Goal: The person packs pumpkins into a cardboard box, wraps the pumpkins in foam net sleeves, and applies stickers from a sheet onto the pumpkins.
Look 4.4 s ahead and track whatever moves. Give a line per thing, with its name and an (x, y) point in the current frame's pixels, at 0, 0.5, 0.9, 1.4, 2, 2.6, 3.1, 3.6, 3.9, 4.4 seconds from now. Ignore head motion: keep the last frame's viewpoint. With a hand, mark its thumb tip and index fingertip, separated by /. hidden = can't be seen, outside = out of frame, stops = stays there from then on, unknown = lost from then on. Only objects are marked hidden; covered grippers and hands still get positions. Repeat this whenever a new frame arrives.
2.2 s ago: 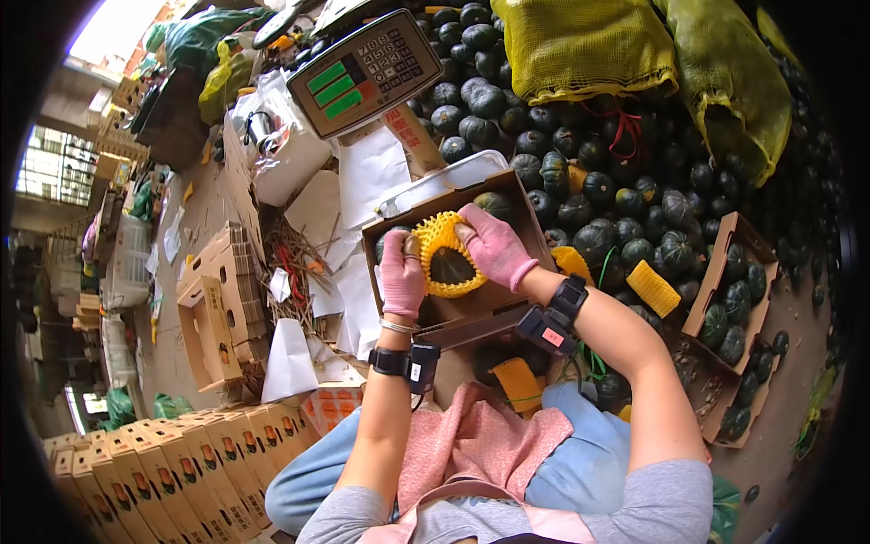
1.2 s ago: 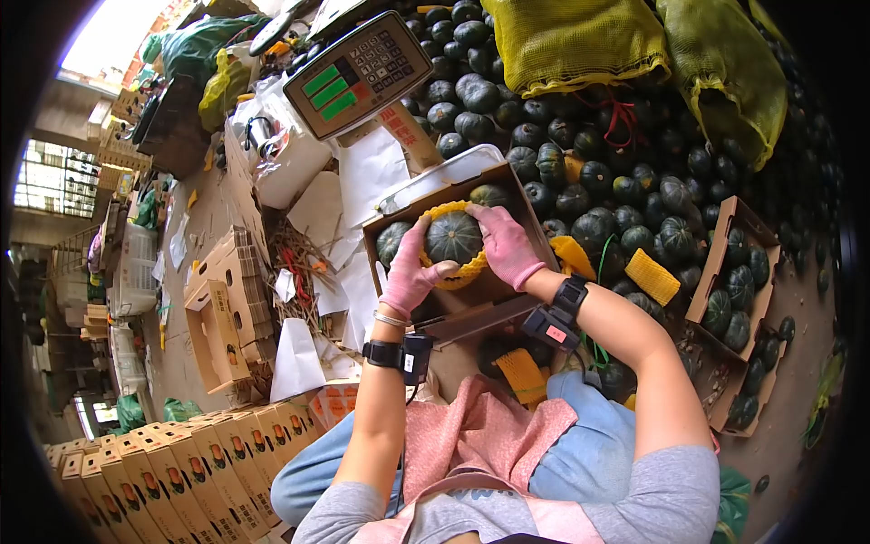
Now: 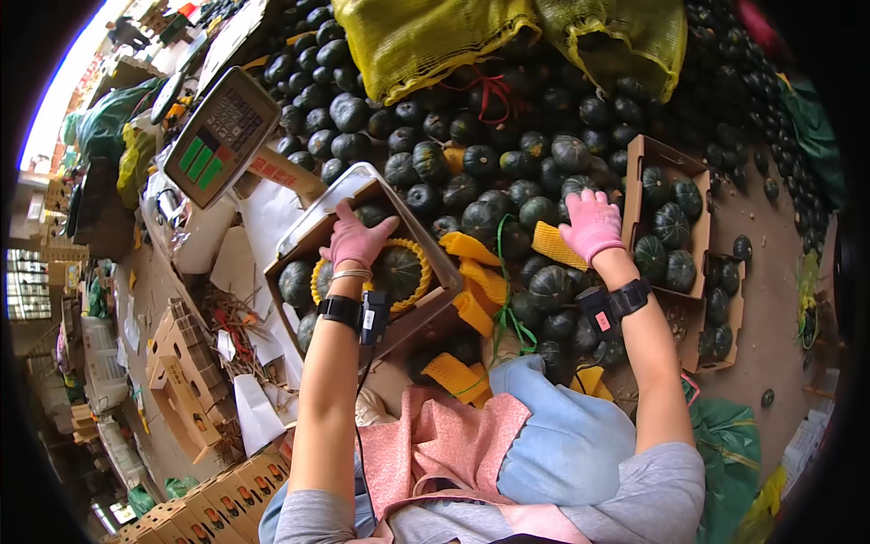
yellow foam net sleeve: (326, 280) (326, 280) (326, 280) (337, 273) (349, 265) (336, 274) stops
dark green pumpkin: (371, 220) (385, 266) (406, 275) (402, 278) stops
yellow foam net sleeve: (559, 246) (554, 243) (363, 220) (336, 254) (336, 245) (349, 213) (408, 289) (498, 275) (520, 290) (510, 316)
left hand: (395, 222)/(346, 203) (386, 256)/(369, 233) (389, 262)/(375, 240) (366, 295)/(353, 257) (353, 282)/(339, 244) (370, 292)/(360, 252) (473, 331)/(432, 307) (497, 299)/(485, 285) (496, 305)/(504, 289) (509, 333)/(505, 314)
right hand: (565, 226)/(572, 204) (581, 237)/(571, 227) (405, 256)/(389, 215) (381, 299)/(375, 267) (381, 284)/(369, 257) (374, 238)/(366, 222) (433, 299)/(436, 270) (520, 281)/(510, 239) (559, 265)/(547, 255) (508, 294)/(507, 294)

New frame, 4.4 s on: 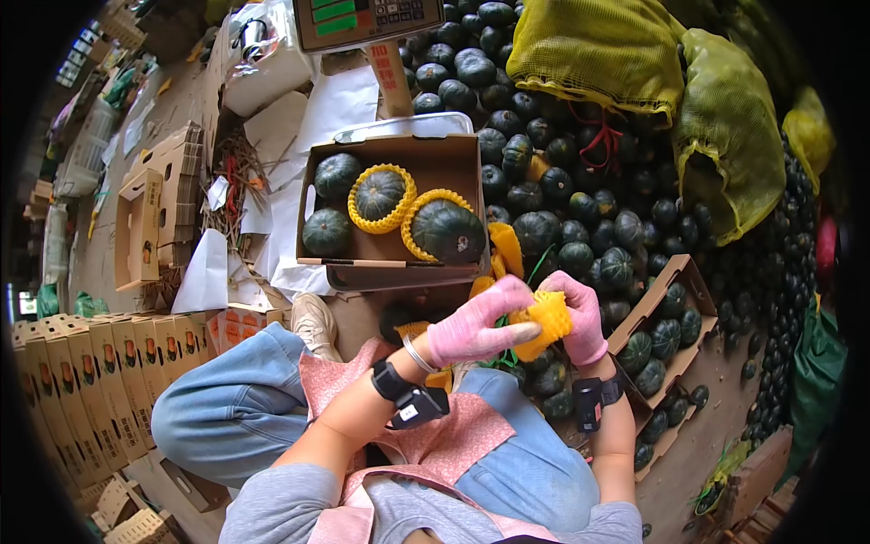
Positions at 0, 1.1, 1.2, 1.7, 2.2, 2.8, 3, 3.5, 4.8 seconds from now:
dark green pumpkin: (454, 235) (454, 235) (454, 235) (430, 221) stops
yellow foam net sleeve: (541, 324) (435, 214) stops
left hand: (531, 337)/(535, 319) (400, 191)/(404, 191) (402, 190)/(403, 189) (408, 210)/(419, 194) (412, 207)/(422, 192) (414, 207)/(421, 194) stops
right hand: (541, 305)/(540, 304) (463, 185)/(469, 183) (468, 185)/(478, 180) (442, 235)/(440, 211) (470, 217)/(473, 213) (457, 240)/(463, 221) (441, 225)/(445, 215) (471, 189)/(467, 185) (455, 195)/(457, 189)

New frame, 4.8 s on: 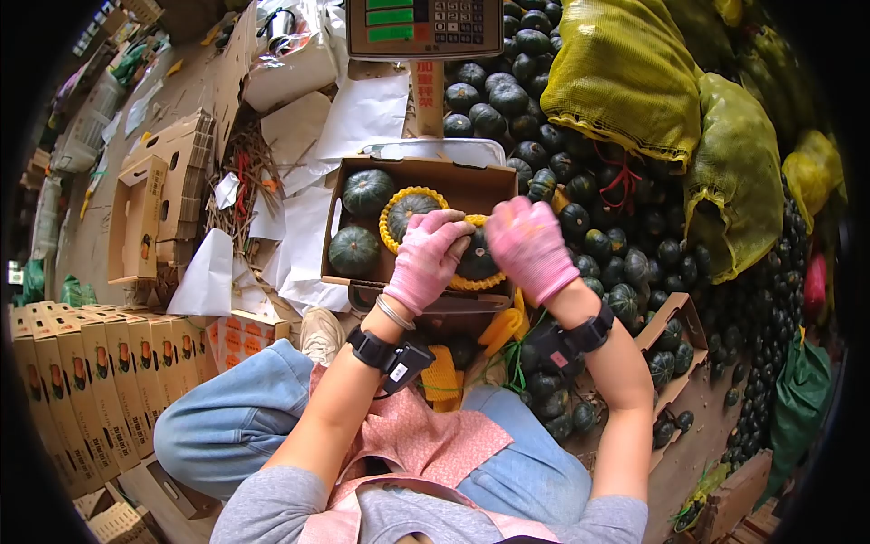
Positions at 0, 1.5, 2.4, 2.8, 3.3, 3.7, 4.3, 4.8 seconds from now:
dark green pumpkin: (476, 254) (524, 187) (477, 205) (484, 204) stops
yellow foam net sleeve: (476, 253) (517, 179) (480, 206) stops
dark green pumpkin: (368, 193) (368, 193) (368, 193) (371, 183) (362, 174) (490, 274) (466, 261) (466, 261)
yellow foam net sleeve: hidden hidden hidden (519, 332) (529, 342) (588, 328) (573, 312) (571, 338)
left hand: (462, 242)/(469, 228) (451, 194)/(448, 182) (440, 200)/(441, 170) (377, 206)/(384, 166) (380, 209)/(403, 152) (556, 328)/(549, 299) (544, 324)/(548, 301) (553, 342)/(561, 322)
right hand: (499, 231)/(501, 225) (491, 194)/(550, 154) (466, 210)/(481, 188) (543, 232)/(551, 217) (538, 341)/(536, 334) (578, 311)/(585, 329) (580, 319)/(592, 303) (567, 334)/(569, 317)

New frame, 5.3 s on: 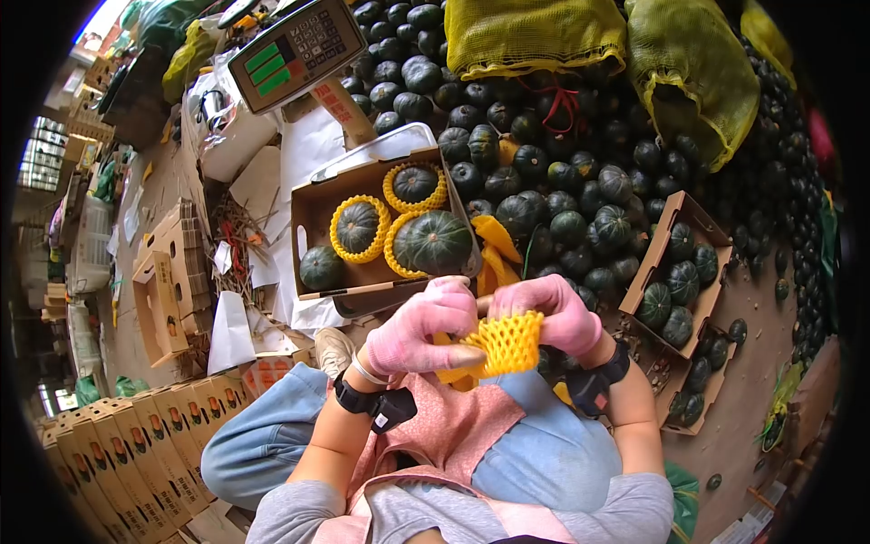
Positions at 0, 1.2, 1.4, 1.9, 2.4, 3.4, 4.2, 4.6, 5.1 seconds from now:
dark green pumpkin: (434, 242) (434, 242) (434, 242) (417, 239) (500, 211) (320, 217) (328, 219) (322, 213) (322, 213)
yellow foam net sleeve: (500, 343) (412, 242) (409, 242) (410, 243) (491, 213) (309, 215) (319, 223) (324, 215) (324, 215)
dark green pumpkin: (322, 268) (322, 268) (322, 268) (322, 268) (322, 268) (322, 268) (329, 264) (333, 262) (421, 218)
yellow foam net sleeve: hidden hidden hidden hidden hidden hidden (494, 236) (494, 236) (514, 208)
left hand: (471, 364)/(465, 344) (377, 215)/(381, 220) (367, 223)/(356, 213) (395, 245)/(386, 215) (307, 229)/(315, 222) (305, 241)/(295, 235) (311, 241)/(297, 231) (344, 284)/(321, 249) (425, 250)/(418, 191)
right hand: (519, 340)/(510, 329) (434, 199)/(443, 195) (436, 191)/(439, 180) (436, 231)/(429, 208) (535, 226)/(489, 187) (312, 243)/(299, 202) (317, 231)/(318, 194) (489, 211)/(488, 189) (518, 219)/(527, 212)

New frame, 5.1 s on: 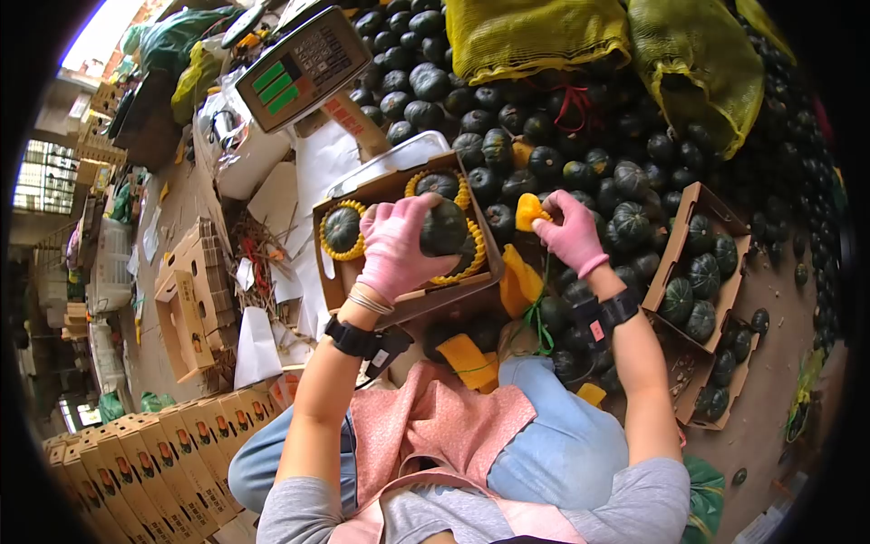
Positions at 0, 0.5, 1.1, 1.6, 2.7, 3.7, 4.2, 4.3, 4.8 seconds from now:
dark green pumpkin: (439, 228) (447, 219) (447, 219) (447, 219) (447, 219) (432, 248) (326, 264) (316, 272) (349, 277)
yellow foam net sleeve: (531, 212) (522, 242) (518, 267) (523, 279) (445, 241) (437, 251) (326, 265) (318, 275) (346, 277)
left hand: (446, 259)/(435, 202) (523, 268)/(515, 256) (480, 269)/(496, 256) (521, 297)/(506, 276) (416, 227)/(419, 224) (429, 244)/(412, 229) (317, 285)/(293, 276) (335, 291)/(319, 278) (342, 302)/(334, 283)
right hand: (536, 223)/(545, 215) (527, 292)/(531, 245) (549, 270)/(535, 253) (514, 270)/(509, 255) (468, 221)/(471, 214) (457, 230)/(445, 216) (348, 286)/(309, 240) (341, 291)/(297, 262) (352, 289)/(334, 290)

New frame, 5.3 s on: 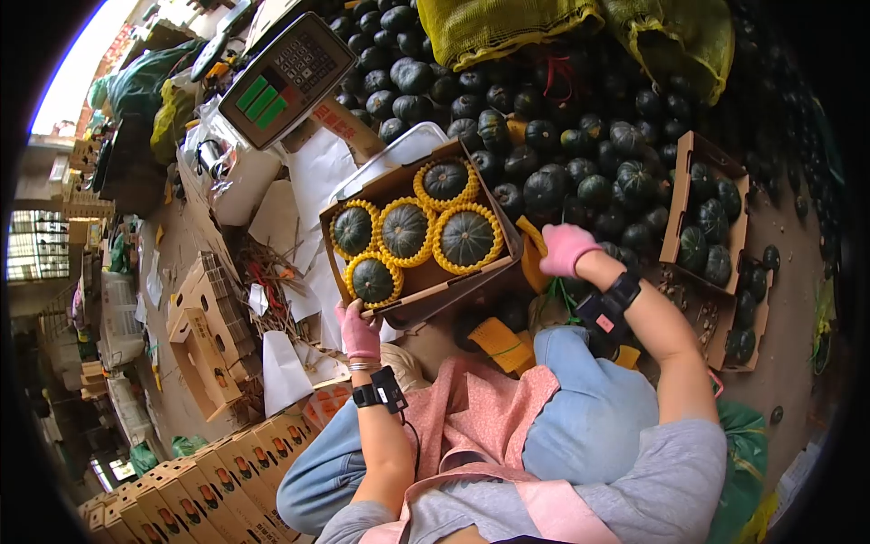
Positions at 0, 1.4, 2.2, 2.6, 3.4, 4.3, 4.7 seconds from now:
yellow foam net sleeve: (533, 237) (538, 261) (462, 271) (436, 275) (422, 284) stops
yellow foam net sleeve: (534, 271) (534, 271) (534, 271) (534, 271) (531, 262) (512, 220) (524, 243)
left hand: (372, 309)/(363, 298) (491, 260)/(507, 237) (425, 306)/(416, 254) (423, 275)/(421, 268) unknown
right hand: (544, 258)/(553, 243) (555, 254)/(536, 239) (423, 291)/(409, 280) (527, 182)/(522, 176) (541, 261)/(551, 252) (540, 228)/(558, 232) (544, 260)/(562, 251)

